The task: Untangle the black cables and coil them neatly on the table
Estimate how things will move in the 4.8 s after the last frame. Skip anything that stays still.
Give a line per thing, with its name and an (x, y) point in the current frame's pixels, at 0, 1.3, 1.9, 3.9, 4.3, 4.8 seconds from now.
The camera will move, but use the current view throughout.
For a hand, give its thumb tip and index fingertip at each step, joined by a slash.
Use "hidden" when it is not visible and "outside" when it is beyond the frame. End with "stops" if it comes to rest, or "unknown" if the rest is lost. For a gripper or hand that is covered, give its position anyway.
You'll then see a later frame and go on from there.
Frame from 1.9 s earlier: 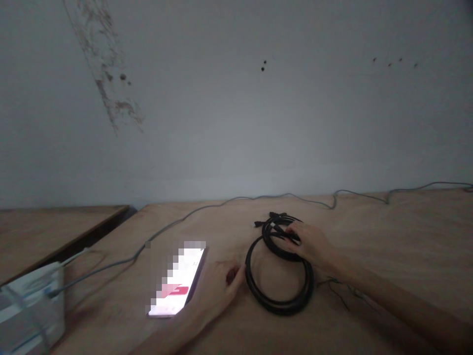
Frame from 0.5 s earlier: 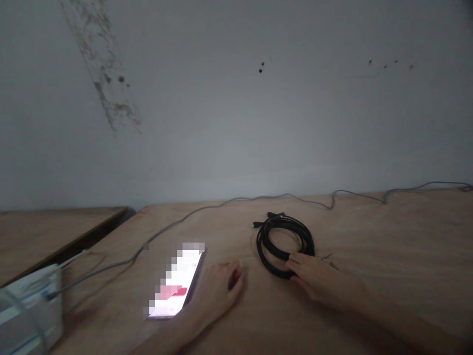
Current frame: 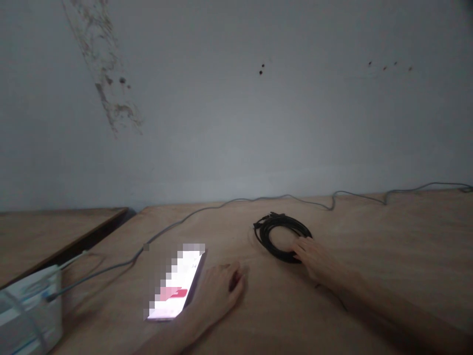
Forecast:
large coil of thick black cable: (282, 240) (269, 282) (272, 310) (268, 309) stops
thin black twist tie: hidden hidden (335, 269) hidden (308, 257) (309, 254)
left hand: (243, 276)/(235, 288) (245, 272)/(235, 272) (244, 275)/(240, 276) (240, 276)/(246, 267) stops
right hand: (300, 255)/(289, 252) (293, 264)/(288, 249) (295, 286)/(285, 277) unknown

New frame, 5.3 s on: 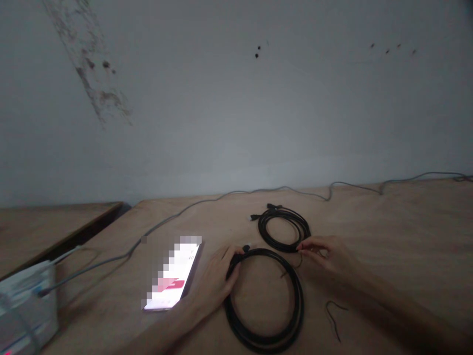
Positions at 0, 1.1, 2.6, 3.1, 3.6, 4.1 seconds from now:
thin black twist tie: (294, 264) (281, 278) (282, 258) (281, 265) (282, 264) (285, 266)
right hand: (301, 247)/(297, 252) (288, 275)/(278, 276) (284, 258)/(283, 263) (284, 265)/(285, 268) (283, 263)/(286, 270) (286, 265)/(286, 266)

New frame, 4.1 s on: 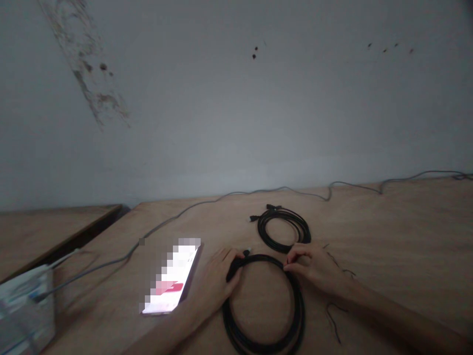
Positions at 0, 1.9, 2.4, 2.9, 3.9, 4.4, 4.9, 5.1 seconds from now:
thin black twist tie: (285, 267) (291, 277) (289, 265) hidden hidden (286, 271) stops
right hand: (286, 267)/(286, 268) (293, 279)/(300, 278) (294, 265)/(293, 269) (294, 274)/(282, 273) (282, 270)/(298, 284) (289, 271)/(294, 278) unknown

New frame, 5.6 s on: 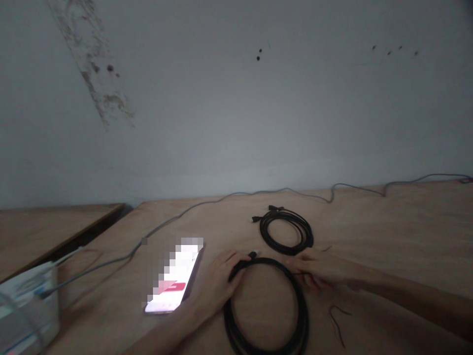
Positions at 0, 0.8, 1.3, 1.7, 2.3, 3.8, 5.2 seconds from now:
right hand: (284, 260)/(297, 279) (294, 275)/(286, 276) (294, 271)/(291, 277) (292, 270)/(287, 272) (291, 268)/(288, 270) (284, 265)/(285, 265) (284, 272)/(287, 269)

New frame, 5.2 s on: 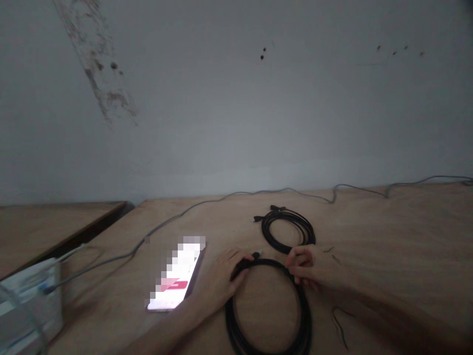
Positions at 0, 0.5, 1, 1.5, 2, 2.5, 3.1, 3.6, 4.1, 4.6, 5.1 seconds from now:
right hand: (286, 272)/(288, 269) (289, 269)/(286, 267) (293, 267)/(288, 270) (295, 271)/(284, 261) (295, 267)/(293, 275) (294, 267)/(289, 265) (291, 254)/(290, 253) (291, 260)/(288, 266) (289, 260)/(285, 261) (293, 263)/(288, 261) (297, 271)/(287, 275)

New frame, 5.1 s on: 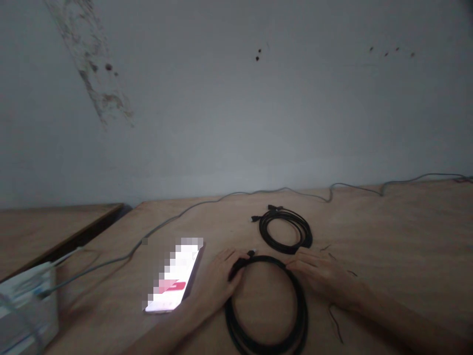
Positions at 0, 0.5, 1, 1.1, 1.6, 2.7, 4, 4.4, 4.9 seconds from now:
large coil of thick black cable: (266, 306) (261, 302) (257, 300) (260, 286) (260, 284) (260, 297) (263, 295) (263, 295) (265, 289)
thin black twist tie: (285, 264) (279, 259) (262, 262) (253, 256) (250, 256) (231, 253) hidden hidden hidden
thin black twist tie: (330, 254) (330, 254) (330, 254) (330, 254) (330, 254) (330, 254) (330, 254) (326, 260) (322, 266)
left hand: (242, 269)/(250, 261) (234, 269)/(239, 263) (228, 264)/(223, 275) (227, 270)/(220, 281) (239, 266)/(246, 249) (231, 261)/(233, 242) (241, 259)/(229, 282) (239, 269)/(230, 277) (231, 276)/(229, 279)
right hand: (294, 270)/(284, 274) (303, 248)/(294, 248) (301, 239)/(307, 263) (299, 241)/(305, 264) (295, 249)/(311, 270) unknown

